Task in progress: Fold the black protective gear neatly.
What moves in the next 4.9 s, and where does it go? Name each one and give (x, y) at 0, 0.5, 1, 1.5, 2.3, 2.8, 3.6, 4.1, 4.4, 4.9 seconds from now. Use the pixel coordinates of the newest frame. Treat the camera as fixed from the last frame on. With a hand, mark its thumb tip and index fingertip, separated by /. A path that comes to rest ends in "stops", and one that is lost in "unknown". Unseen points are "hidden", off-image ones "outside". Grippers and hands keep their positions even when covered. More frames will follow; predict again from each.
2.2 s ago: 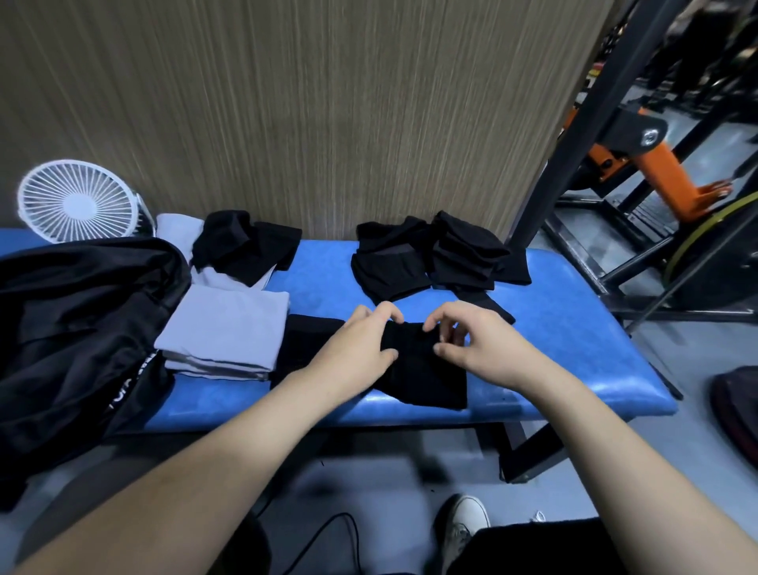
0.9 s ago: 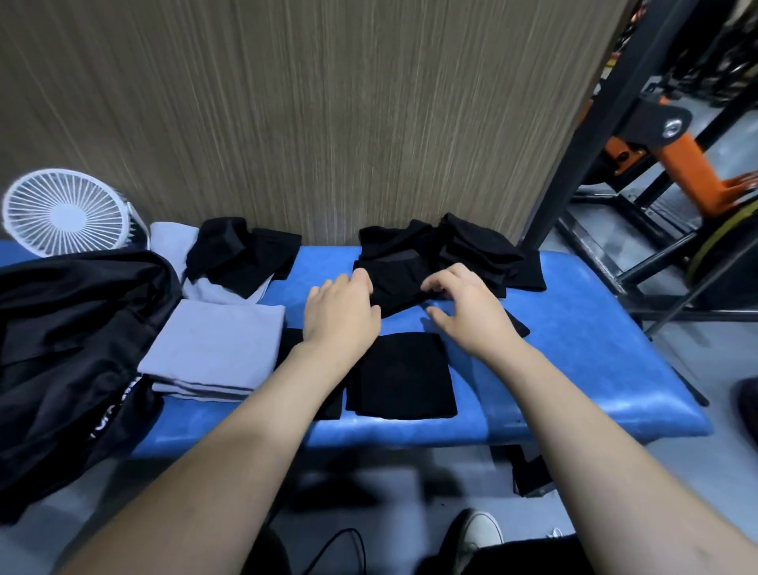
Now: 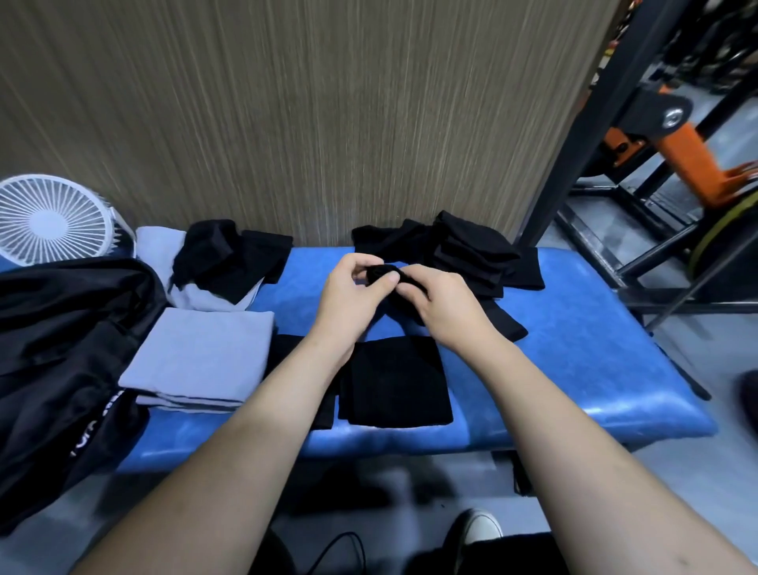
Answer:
black knee sleeve: (392, 290) (438, 292) (457, 372) (448, 389) (397, 384) (394, 381) (400, 366) (406, 371) stops
left hand: (392, 275)/(382, 262) (372, 283)/(381, 255) (355, 335)/(384, 337) (388, 364)/(404, 351) (378, 389)/(377, 336) (356, 349)/(372, 351) (344, 350)/(365, 339) (398, 367)/(403, 324) (390, 379)/(392, 329) (388, 374)/(391, 327)
right hand: (401, 284)/(391, 276) (500, 271)/(492, 272) (558, 346)/(535, 341) (525, 362)/(532, 353) (405, 339)/(414, 329) (423, 337)/(415, 338) (428, 355)/(434, 321) (414, 379)/(410, 330) (412, 388)/(404, 334) (410, 385)/(401, 332)

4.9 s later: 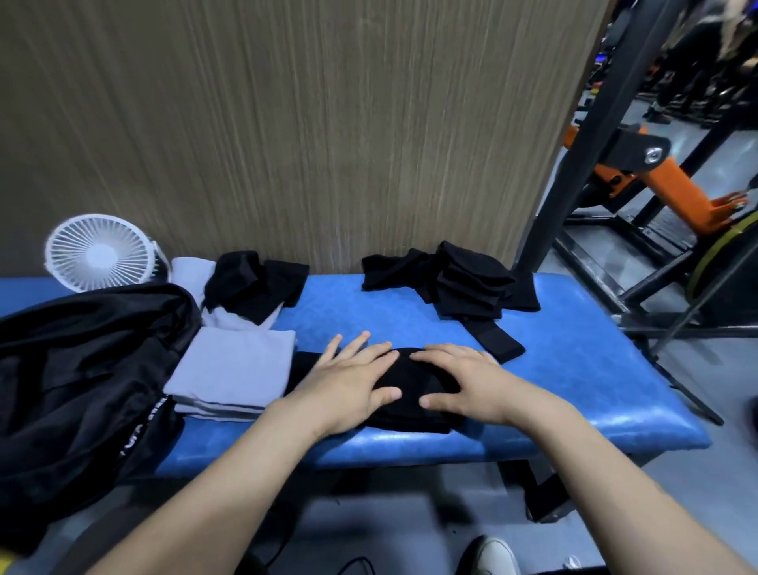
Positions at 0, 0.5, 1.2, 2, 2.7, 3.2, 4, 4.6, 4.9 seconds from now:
black knee sleeve: (244, 285) (244, 285) (257, 294) (341, 265) (394, 300) (388, 302) (426, 326) (467, 362) (468, 387)
left hand: (399, 385)/(400, 345) (304, 301)/(311, 291) (246, 282)/(250, 278) (298, 260)/(312, 247) (373, 301)/(391, 280) (352, 295)/(358, 281) (344, 321)/(312, 324) (389, 358)/(404, 356) (395, 374)/(404, 369)
right hand: (418, 397)/(410, 349) (377, 331)/(380, 324) (296, 318)/(301, 305) (372, 286)/(372, 288) (403, 290)/(391, 287) (422, 290)/(414, 292) (522, 356)/(489, 333) (548, 356)/(544, 340) (546, 382)/(535, 370)

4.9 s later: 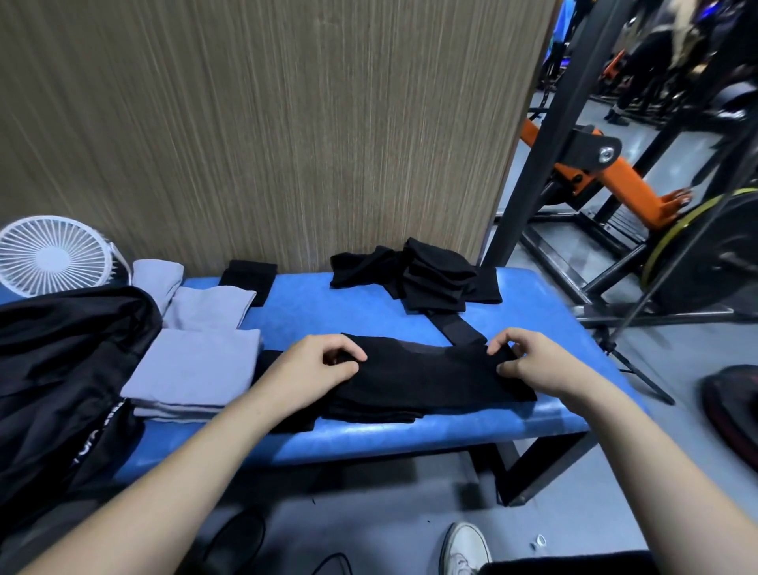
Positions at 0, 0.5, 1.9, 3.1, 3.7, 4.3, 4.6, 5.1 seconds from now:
black knee sleeve: (429, 376) (402, 373) (374, 379) stops
light grey knee sleeve: (189, 301) (189, 301) (189, 301) (189, 301) (180, 295) (210, 238) (286, 243) (401, 341)
left hand: (358, 366)/(366, 361) (352, 357)/(366, 353) (371, 366)/(367, 324) (257, 296)/(254, 290) (183, 286)/(169, 236) (165, 236)/(164, 226) (236, 256)/(245, 246) (320, 354)/(320, 298)
right hand: (503, 369)/(493, 358) (431, 329)/(426, 317) (376, 376)/(379, 331) (321, 308)/(315, 301) (206, 308)/(237, 289) (287, 261)/(296, 245) (385, 264)/(389, 222) (469, 335)/(458, 304)

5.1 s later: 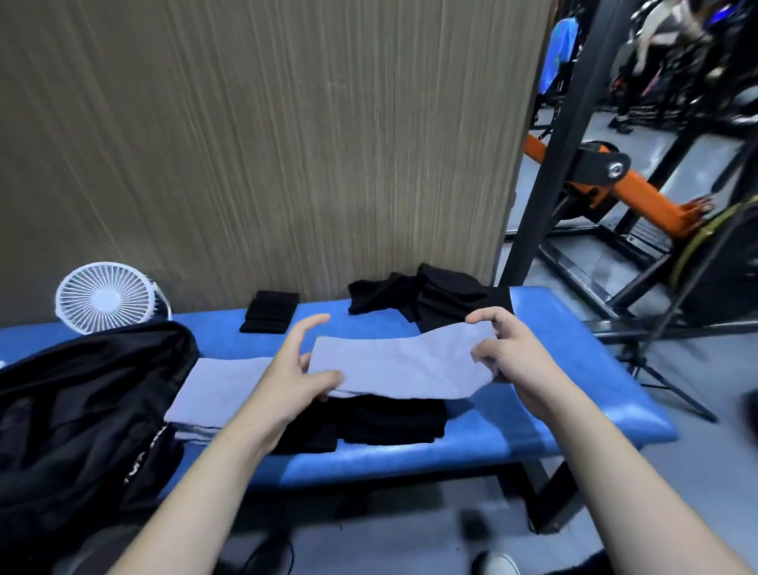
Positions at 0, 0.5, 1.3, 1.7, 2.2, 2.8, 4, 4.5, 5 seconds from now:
light grey knee sleeve: (405, 364) (406, 379) (348, 384) (352, 370) (272, 360) (208, 382) (213, 383) stops
left hand: (338, 378)/(336, 326) (365, 395)/(362, 359) (353, 360)/(338, 336) (346, 368)/(339, 321) (261, 358)/(266, 329) (207, 389)/(210, 366) (219, 366)/(221, 346) (245, 322)/(226, 327) (254, 321)/(257, 297)
right hand: (479, 356)/(467, 326) (481, 353)/(468, 323) (370, 361)/(362, 342) (382, 362)/(394, 317) (321, 349)/(328, 310) (256, 378)/(257, 355) (224, 379)/(239, 348) (266, 320)/(269, 297) (262, 318)/(270, 291)

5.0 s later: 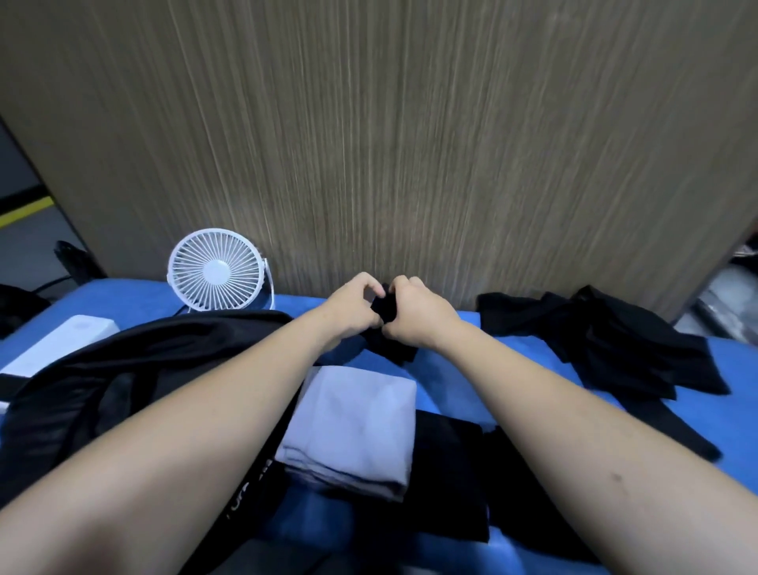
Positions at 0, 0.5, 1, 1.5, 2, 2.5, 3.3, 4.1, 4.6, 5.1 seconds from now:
black wrist brace with strap: (386, 322) (503, 312) (553, 409) (539, 452) (485, 428) (475, 411) (515, 415) (493, 415) (449, 428) (445, 446)
left hand: (375, 327)/(382, 299) (482, 341)/(472, 287) (541, 450)/(565, 401) (598, 487)/(604, 469) (540, 455)/(553, 407) (486, 357)/(532, 363) (514, 417)/(508, 393) (484, 421)/(499, 396) (436, 419)/(442, 377) (445, 454)/(447, 403)
right hand: (382, 324)/(393, 292) (534, 277)/(550, 267) (712, 409)/(735, 395) (686, 388)/(629, 386) (649, 410)/(637, 394) (639, 420)/(637, 420) (641, 423)/(645, 421) (550, 432)/(559, 397) (482, 422)/(471, 394) (466, 445)/(460, 409)

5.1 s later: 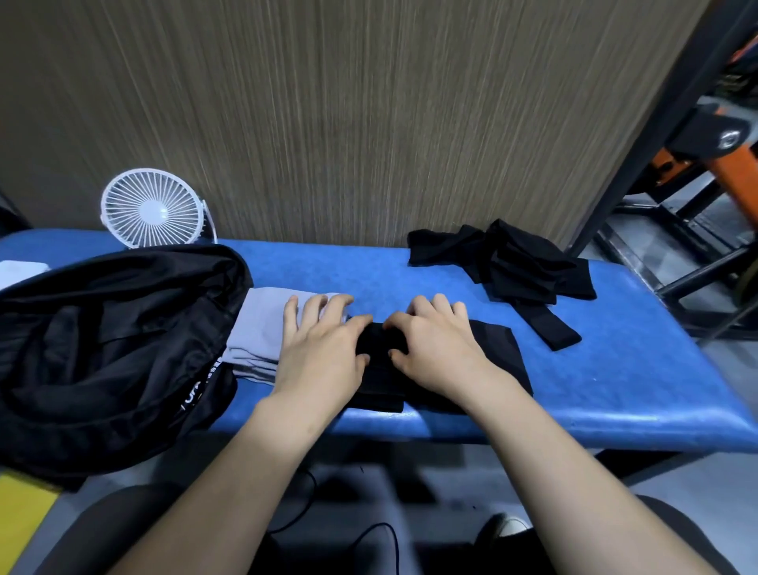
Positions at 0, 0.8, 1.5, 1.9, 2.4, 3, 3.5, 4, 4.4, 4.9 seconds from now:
black wrist brace with strap: (378, 356) (385, 359) (387, 376) (387, 376) (387, 376) (387, 376) (387, 376) (387, 376) (387, 376) hidden
black knee sleeve with grey ring: (529, 255) (529, 255) (528, 248) (512, 243) (531, 234) (552, 227) (491, 217) (501, 211) (493, 248) (513, 346)
left hand: (369, 349)/(372, 311) (376, 324)/(382, 316) (510, 247)/(498, 234) (511, 247)/(505, 259) (533, 245)/(536, 234) (516, 236)/(534, 211) (461, 213)/(472, 201) (482, 212)/(482, 209) (441, 239)/(464, 202) (431, 337)/(449, 313)
right hand: (387, 341)/(384, 317) (404, 344)/(404, 319) (548, 262)/(557, 250) (521, 245)/(518, 243) (550, 237)/(549, 235) (562, 229)/(559, 222) (494, 217)/(496, 211) (490, 206)/(508, 222) (551, 216)/(560, 246) (635, 348)/(600, 319)

